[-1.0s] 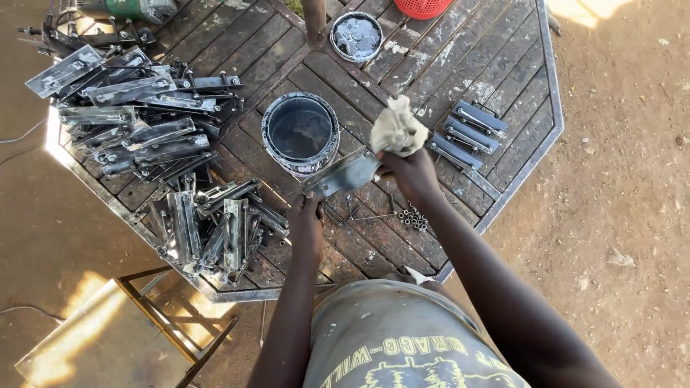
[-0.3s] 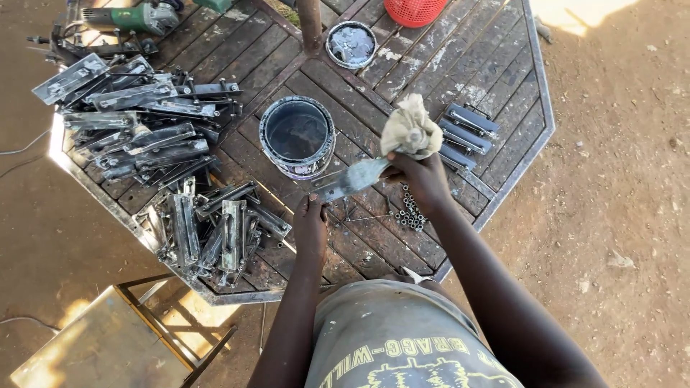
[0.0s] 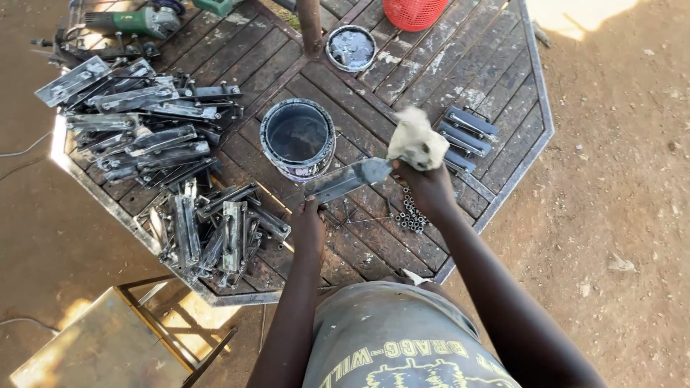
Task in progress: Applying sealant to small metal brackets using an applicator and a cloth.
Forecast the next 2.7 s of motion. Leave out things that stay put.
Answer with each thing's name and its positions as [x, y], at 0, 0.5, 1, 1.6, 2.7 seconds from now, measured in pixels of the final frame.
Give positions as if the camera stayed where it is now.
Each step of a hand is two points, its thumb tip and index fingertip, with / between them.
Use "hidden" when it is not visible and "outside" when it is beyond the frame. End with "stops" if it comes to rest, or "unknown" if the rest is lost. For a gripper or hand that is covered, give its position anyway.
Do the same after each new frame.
white cloth bunched with applicator brush: [414, 143] [373, 187] [398, 153] [400, 153] [423, 140]
left hand: [307, 197]/[323, 206] [330, 202]/[330, 199] [328, 194]/[337, 202] [317, 196]/[323, 202] [315, 201]/[315, 207]
right hand: [394, 163]/[401, 153] [385, 168]/[391, 150] [365, 180]/[369, 154] [368, 158]/[385, 143] [398, 155]/[405, 139]

